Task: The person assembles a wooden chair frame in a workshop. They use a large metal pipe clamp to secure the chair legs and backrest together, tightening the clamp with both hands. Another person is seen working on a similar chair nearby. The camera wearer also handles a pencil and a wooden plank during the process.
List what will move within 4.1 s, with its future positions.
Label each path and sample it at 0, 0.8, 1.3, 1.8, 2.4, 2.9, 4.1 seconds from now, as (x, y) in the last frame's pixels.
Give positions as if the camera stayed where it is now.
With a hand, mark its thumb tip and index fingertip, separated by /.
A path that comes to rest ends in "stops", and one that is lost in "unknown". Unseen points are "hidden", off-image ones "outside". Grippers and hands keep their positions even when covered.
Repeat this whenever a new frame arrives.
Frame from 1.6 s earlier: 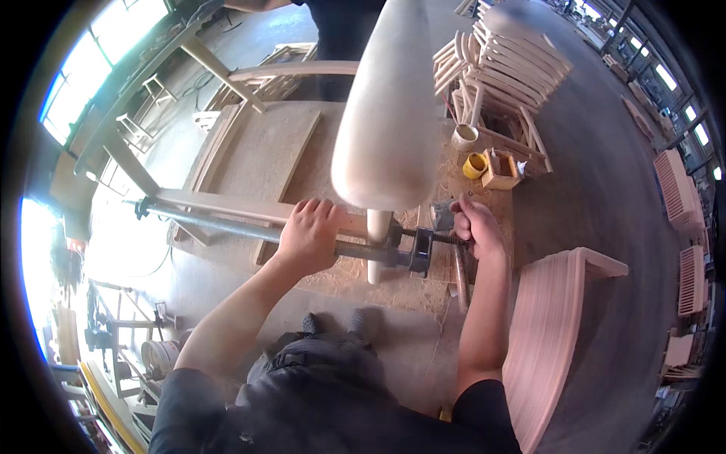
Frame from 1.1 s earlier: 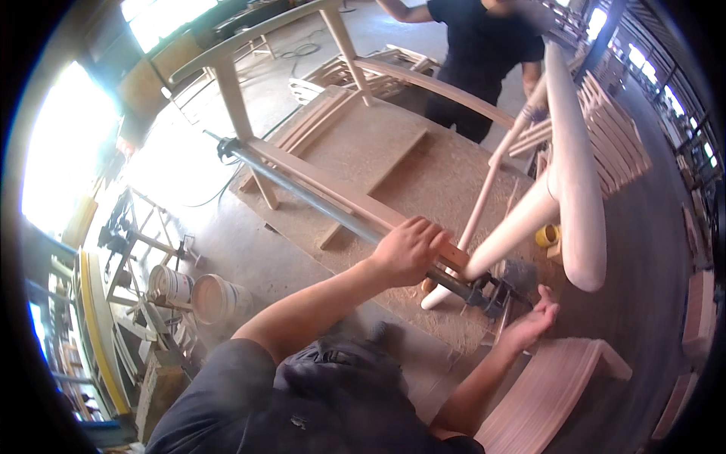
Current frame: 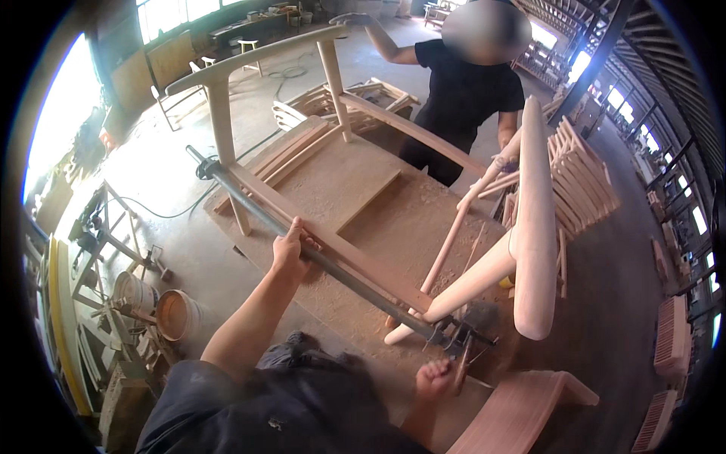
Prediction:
long metal pipe clamp: (318, 258) (301, 263) (210, 314) (155, 415) outside outside hidden
left hand: (297, 217)/(301, 230) (285, 228)/(288, 242) (207, 303)/(213, 315) (139, 409)/(148, 415) outside (153, 423)/(157, 423) (225, 229)/(228, 212)
right hand: (457, 362)/(448, 367) (504, 363)/(469, 374) (365, 376)/(388, 357) (240, 369)/(252, 362) outside/(214, 448) (225, 416)/(228, 410) (363, 319)/(379, 313)

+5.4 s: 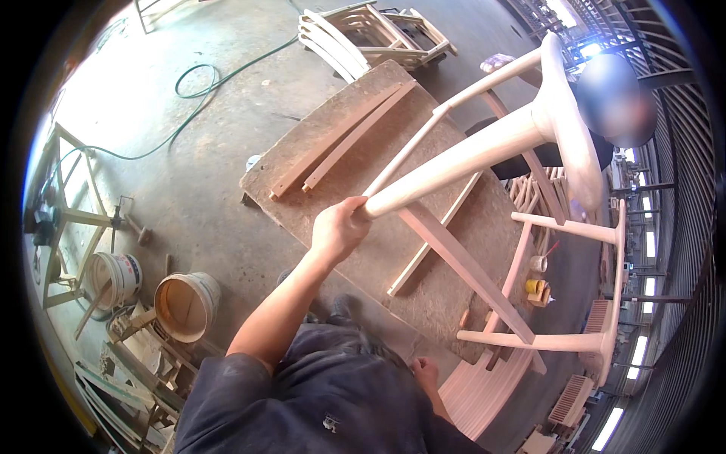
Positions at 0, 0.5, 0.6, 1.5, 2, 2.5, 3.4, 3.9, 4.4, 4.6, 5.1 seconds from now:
assembled wooden chair frame: (471, 272) (494, 277) (517, 283) (577, 338) (647, 306) (649, 217) (625, 202) (533, 255) (443, 355) (422, 369) (224, 336)
left hand: (367, 220)/(364, 200) (362, 227)/(361, 204) (383, 224)/(379, 192) (327, 103)/(315, 86) outside (528, 58)/(517, 39) (518, 83)/(503, 49) (556, 126)/(528, 88) (519, 243)/(518, 161) (488, 273)/(481, 126) unknown
right hand: (415, 360)/(415, 362) (467, 359)/(469, 357) (490, 362)/(491, 359) (546, 360)/(532, 345) (628, 302)/(612, 290) (634, 287)/(618, 280) (626, 313)/(609, 304) (577, 363)/(568, 345) (576, 385)/(578, 369) (587, 377)/(587, 361) (626, 391)/(628, 368)

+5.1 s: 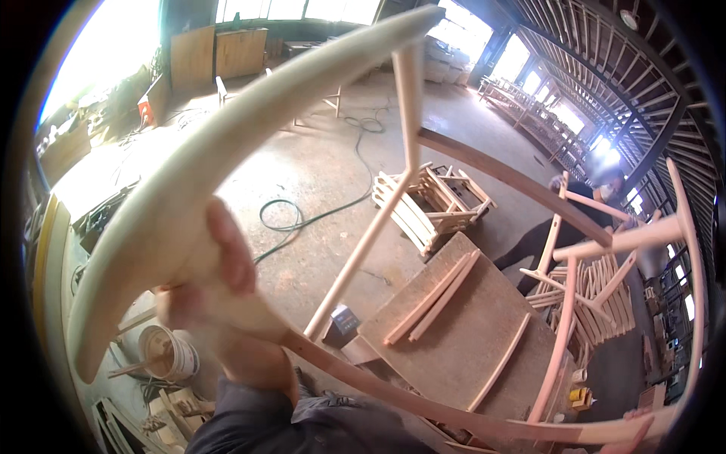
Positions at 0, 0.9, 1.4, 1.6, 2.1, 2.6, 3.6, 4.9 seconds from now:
assembled wooden chair frame: (442, 414) (283, 138) (274, 106) (273, 98) (273, 91) (269, 121) (275, 133) (275, 133)
left hand: (201, 289)/(213, 192) (213, 85)/(206, 89) (212, 76)/(222, 85) (212, 76)/(225, 84) (221, 85)/(229, 91) (230, 126)/(226, 130) (233, 152)/(229, 158) (257, 188)/(251, 184)
right hand: (650, 425)/(649, 413) (399, 100)/(399, 105) (345, 90)/(347, 93) (335, 87)/(338, 90) (312, 89)/(315, 90) (308, 118)/(313, 125) (297, 186)/(299, 190) (290, 245)/(292, 254)

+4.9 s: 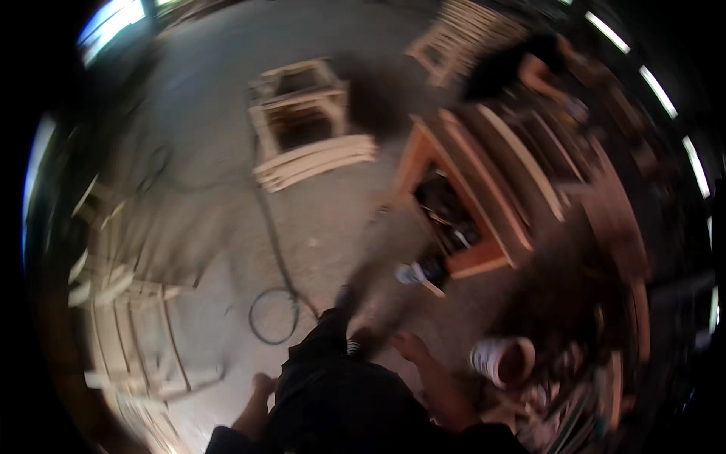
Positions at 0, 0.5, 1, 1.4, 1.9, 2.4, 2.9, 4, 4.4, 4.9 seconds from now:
pair of curved wooden rails: (482, 182) (482, 182) (482, 182) (486, 195) (456, 198) (458, 188) (442, 185) (457, 190) (448, 196) (411, 258)
left hand: (281, 375)/(273, 383) (312, 249)/(312, 253) (334, 308)/(334, 316) (433, 273)/(432, 279) (478, 209)/(478, 205) (474, 199)/(475, 190) (480, 198)/(480, 187) (499, 219)/(492, 199) (493, 218)/(488, 202) (429, 241)/(418, 229)
right hand: (396, 340)/(399, 337) (446, 308)/(448, 307) (508, 235)/(530, 220) (501, 241)/(510, 233) (508, 273)/(505, 261) (526, 270)/(515, 263) (520, 270)/(520, 256) (511, 294)/(507, 283) (506, 290)/(503, 282) (501, 287)/(492, 282)

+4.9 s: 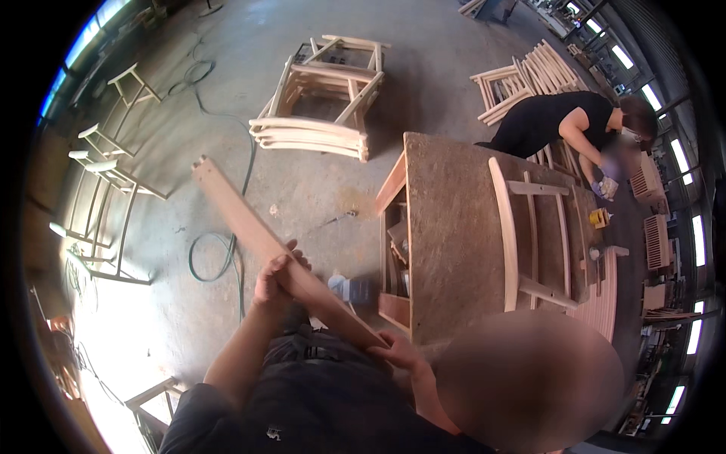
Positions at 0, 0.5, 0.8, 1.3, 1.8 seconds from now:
pair of curved wooden rails: (284, 267) (286, 146) (237, 105) (143, 69) (153, 105)
left hand: (286, 260)/(298, 243) (278, 131)/(288, 131) (223, 100)/(230, 105) (151, 70)/(148, 74) (156, 128)/(152, 135)
right hand: (368, 350)/(371, 339) (349, 214)/(352, 218) (303, 133)/(308, 142) (212, 113)/(207, 112) (226, 60)/(228, 63)

